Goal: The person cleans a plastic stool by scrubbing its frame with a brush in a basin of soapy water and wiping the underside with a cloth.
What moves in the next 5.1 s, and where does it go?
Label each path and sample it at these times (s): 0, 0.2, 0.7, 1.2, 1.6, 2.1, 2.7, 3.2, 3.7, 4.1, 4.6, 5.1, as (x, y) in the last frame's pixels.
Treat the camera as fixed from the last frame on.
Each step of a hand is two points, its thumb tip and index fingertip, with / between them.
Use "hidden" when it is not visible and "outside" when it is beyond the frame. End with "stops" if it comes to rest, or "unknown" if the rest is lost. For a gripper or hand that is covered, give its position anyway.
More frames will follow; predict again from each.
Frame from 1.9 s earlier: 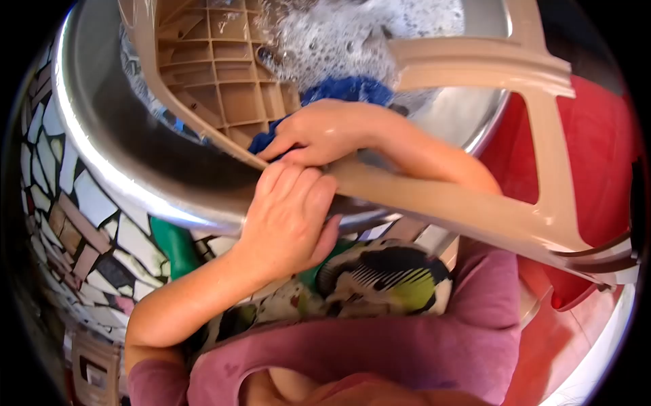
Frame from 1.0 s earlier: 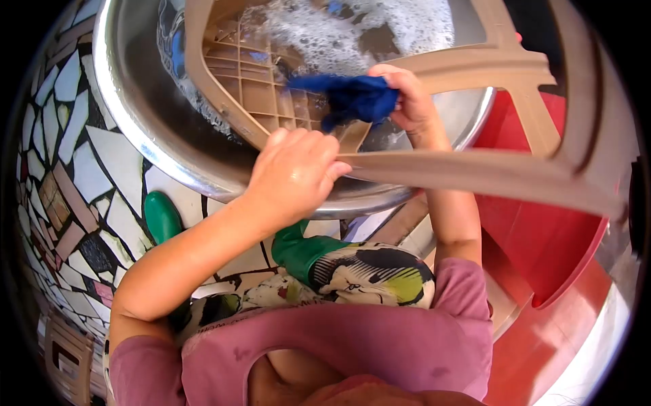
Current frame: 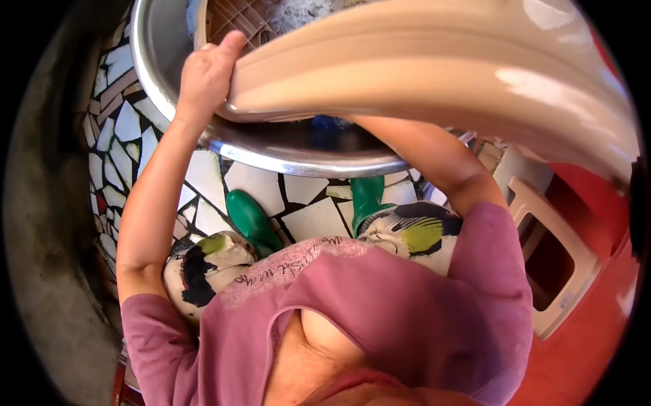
beige plastic stool: (397, 66) (373, 54) (341, 58) (337, 58) (320, 59) (343, 48) (311, 24) (258, 31) (252, 27) (253, 28) (241, 23) (231, 24)
blue cloth: (328, 123) (313, 118) (294, 135) (294, 134) (277, 131) (287, 129) (311, 83) (314, 81) (315, 81) (314, 84) (314, 86) (315, 80)
left hand: (235, 36)/(232, 66) (194, 17)/(213, 44) (164, 35)/(190, 62) (163, 43)/(186, 74) (177, 45)/(197, 69) (170, 36)/(197, 62) (170, 29)/(198, 48) (189, 41)/(187, 33) (182, 43)/(197, 48) (185, 43)/(199, 47) (189, 47)/(183, 36) (179, 42)/(189, 33)
right hand: (295, 89)/(287, 82) (295, 95)/(291, 91) (257, 113)/(257, 97) (262, 121)/(263, 101) (268, 145)/(265, 124) (258, 94)/(259, 80) (231, 107)/(227, 102) (237, 102)/(230, 99) (252, 107)/(251, 103) (244, 97)/(248, 69) (244, 92)/(254, 70) (243, 93)/(257, 68)

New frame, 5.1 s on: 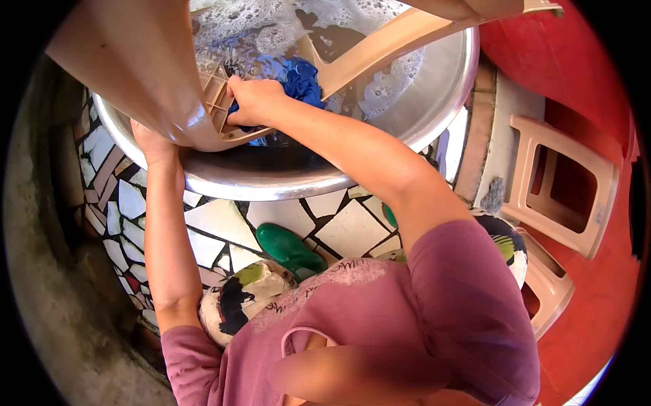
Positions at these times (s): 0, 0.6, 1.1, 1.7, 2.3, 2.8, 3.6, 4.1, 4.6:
beige plastic stool: (193, 61) (199, 66) (197, 64) (192, 66) (249, 20) (272, 31) (270, 16) outside outside
blue cloth: (297, 84) (298, 83) (300, 81) (278, 94) (270, 115) (311, 105) (351, 125) (349, 42) (340, 39)
left hand: (149, 96)/(155, 85) (145, 92)/(151, 92) (137, 84)/(153, 110) (148, 97)/(151, 92) (141, 80)/(175, 86) (149, 76)/(181, 89) (135, 82)/(157, 87) (142, 103)/(119, 103) (125, 79)/(145, 67)
right hand: (232, 122)/(235, 94) (236, 125)/(219, 127) (231, 130)/(221, 133) (255, 58)/(251, 47) (198, 83)/(196, 84) (280, 75)/(274, 61) (401, 121)/(393, 118) (278, 61)/(265, 41) (322, 66)/(319, 57)

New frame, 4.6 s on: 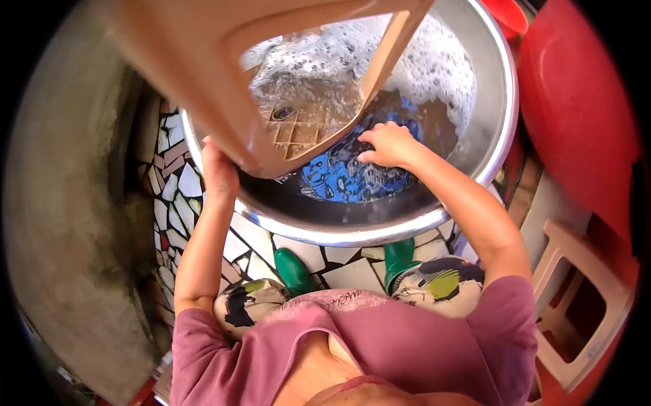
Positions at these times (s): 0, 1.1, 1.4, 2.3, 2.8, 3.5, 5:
beige plastic stool: (275, 71) (250, 70) (273, 102) (312, 145) (320, 158) (358, 180) (387, 221)
blue cloth: (381, 137) (296, 171) (250, 111) (292, 163) (299, 160) (291, 152) (320, 178)
left hand: (206, 135)/(223, 124) (207, 159)/(231, 165) (239, 176)/(247, 186) (279, 218)/(261, 203) (285, 222)/(262, 202) (294, 225)/(271, 203) (275, 218)/(269, 196)
right hand: (361, 156)/(364, 144) (265, 60)/(266, 53) (257, 109)/(259, 102) (262, 118)/(252, 107) (270, 113)/(267, 101) (273, 139)/(255, 130) (285, 128)/(277, 124)

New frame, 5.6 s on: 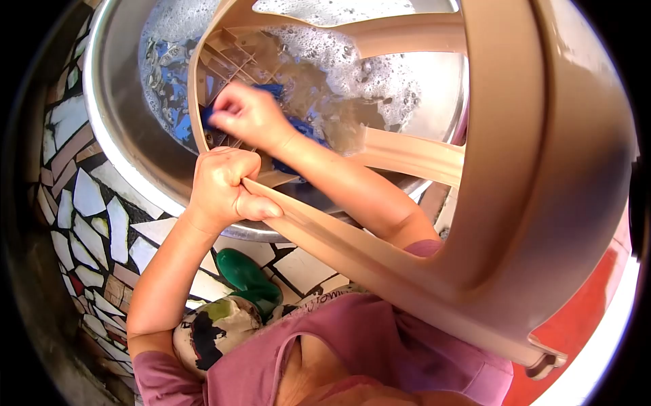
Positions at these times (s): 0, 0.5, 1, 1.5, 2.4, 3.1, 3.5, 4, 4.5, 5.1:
blue cloth: (280, 120) (272, 112) (257, 106) (254, 103) (255, 104) (295, 121) (278, 135) (271, 124) (292, 139) (289, 144)
left hand: (284, 220)/(234, 184) (270, 212)/(226, 176) (278, 217)/(231, 179) (278, 218)/(232, 182) (289, 229)/(238, 192) (293, 221)/(243, 188) (293, 220)/(243, 188) (289, 213)/(241, 184) (291, 222)/(242, 190) (297, 230)/(251, 193)
right hand: (217, 123)/(218, 114) (219, 141)/(207, 117) (223, 153)/(212, 134) (214, 142)/(206, 138) (244, 133)/(230, 130) (299, 63)/(283, 59) (256, 131)/(227, 117) (249, 118)/(239, 105) (283, 111)/(269, 102) (272, 113)/(275, 92)

